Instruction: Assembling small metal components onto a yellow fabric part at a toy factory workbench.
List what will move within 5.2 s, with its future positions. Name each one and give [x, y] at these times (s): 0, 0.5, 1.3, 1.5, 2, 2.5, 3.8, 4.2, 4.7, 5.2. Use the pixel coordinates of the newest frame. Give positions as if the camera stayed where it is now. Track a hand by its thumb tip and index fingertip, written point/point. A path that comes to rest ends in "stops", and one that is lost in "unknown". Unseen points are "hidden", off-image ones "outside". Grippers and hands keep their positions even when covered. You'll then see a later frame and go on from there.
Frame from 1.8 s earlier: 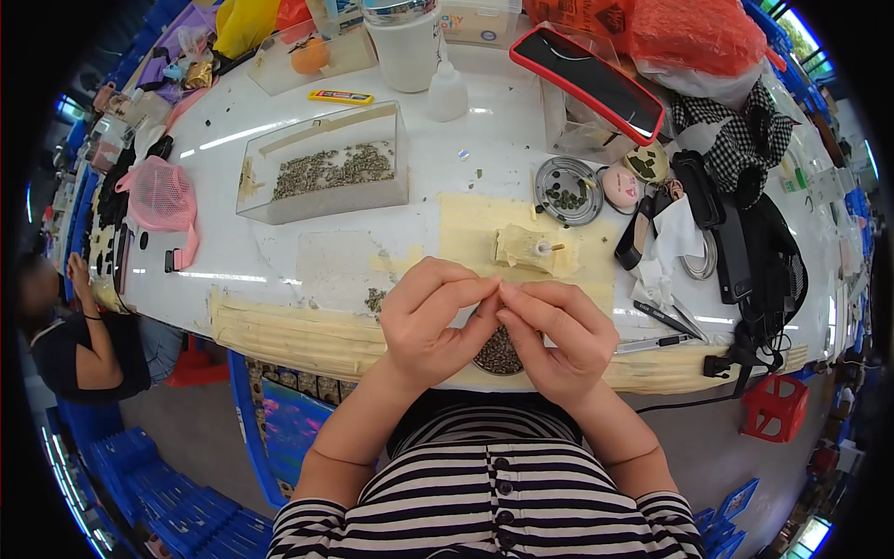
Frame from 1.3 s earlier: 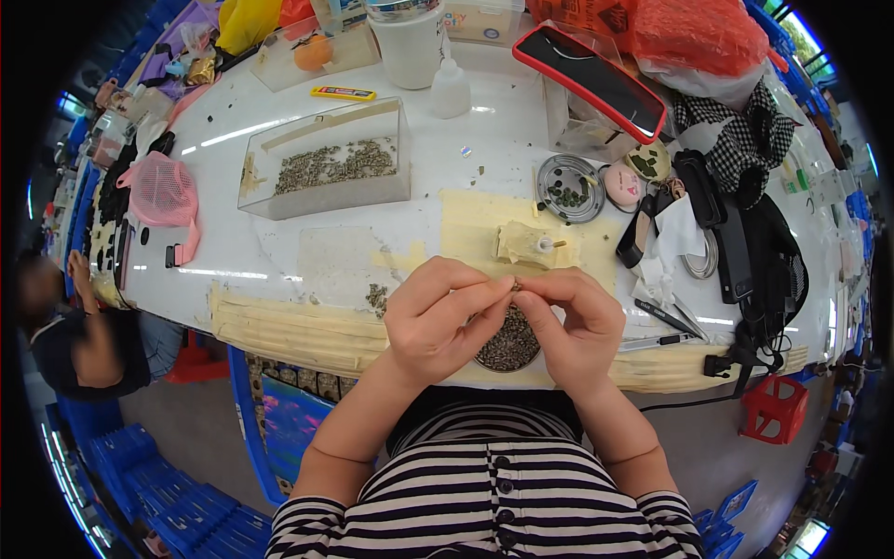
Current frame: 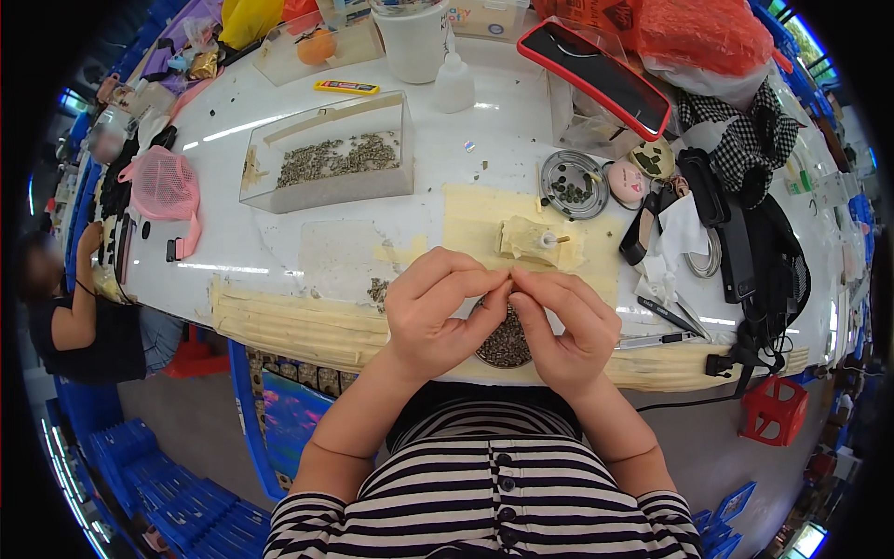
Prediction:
small metal component: [510, 277] [525, 290] [508, 278] [504, 277] [524, 288] [511, 278] [517, 285] stops
left hand: [495, 284]/[501, 269] [507, 298]/[521, 281] [501, 284]/[501, 275] [497, 283]/[496, 271] [506, 292]/[514, 286] [495, 286]/[500, 274] [501, 290]/[508, 284] [500, 291]/[503, 281] [496, 290]/[499, 283] [503, 292]/[507, 285]

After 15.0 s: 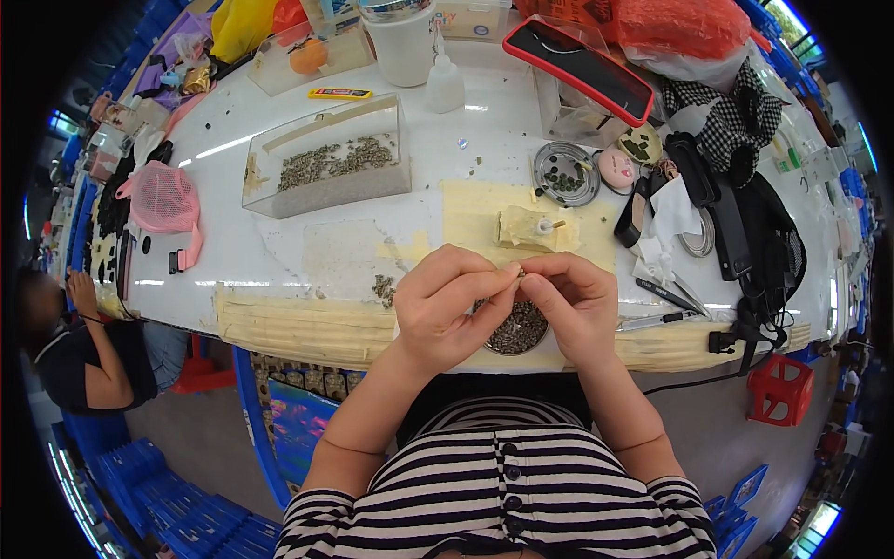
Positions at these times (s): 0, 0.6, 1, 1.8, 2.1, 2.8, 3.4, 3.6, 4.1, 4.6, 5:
right hand: [521, 285]/[516, 265] [524, 285]/[527, 268] [520, 286]/[521, 266] [520, 284]/[523, 263] [519, 286]/[515, 264] [520, 286]/[521, 264] [520, 286]/[522, 264] [523, 284]/[524, 262] [526, 280]/[520, 263] [535, 272]/[520, 264] [535, 271]/[521, 260]

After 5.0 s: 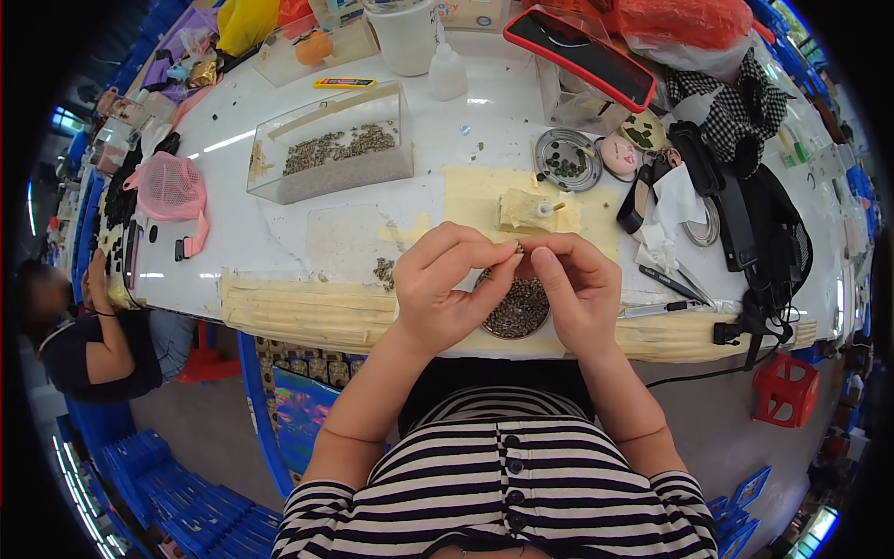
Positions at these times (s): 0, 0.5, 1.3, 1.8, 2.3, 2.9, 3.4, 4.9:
small metal component: [520, 249] [493, 302] [433, 269] [405, 279] hidden hidden hidden hidden
small metal component: hidden hidden hidden hidden hidden [473, 229] [487, 235] [505, 240]
left hand: [505, 259]/[509, 247] [481, 307]/[484, 301] [427, 278]/[425, 267] [398, 289]/[394, 279] [385, 253]/[389, 239] [447, 230]/[455, 223] [475, 252]/[474, 229] [494, 248]/[495, 229]
right hand: [535, 255]/[521, 244] [565, 277]/[551, 266] [543, 294]/[538, 285] [539, 292]/[534, 282] [539, 287]/[534, 276] [488, 231]/[485, 215] [501, 242]/[504, 227] [518, 262]/[506, 234]

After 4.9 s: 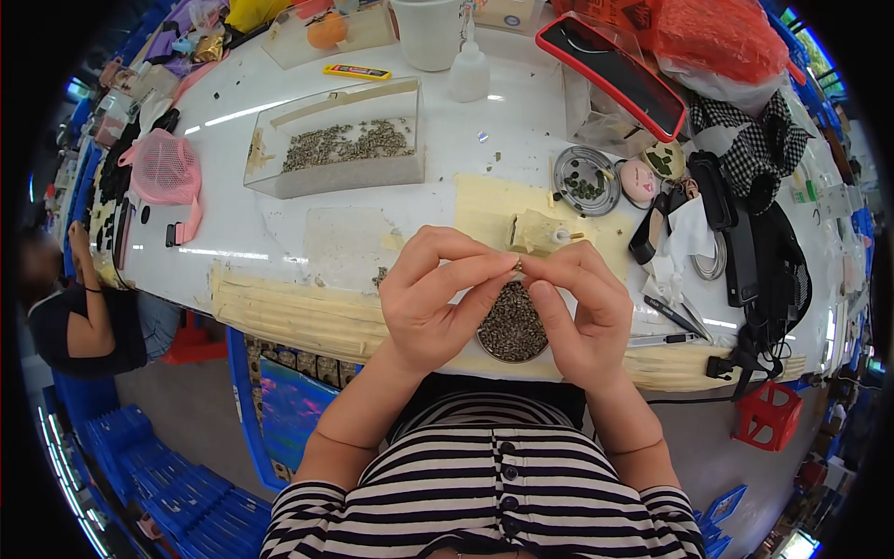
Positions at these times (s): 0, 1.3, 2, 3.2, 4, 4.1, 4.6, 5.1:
small metal component: [518, 266] [521, 269] hidden [526, 287] [521, 275] [525, 281] [520, 275] [528, 287]
right hand: [529, 288]/[521, 260] [583, 259]/[589, 256] [573, 255]/[583, 254] [524, 294]/[523, 291] [522, 295]/[526, 271] [520, 296]/[518, 280] [523, 292]/[533, 276] [534, 291]/[520, 277]

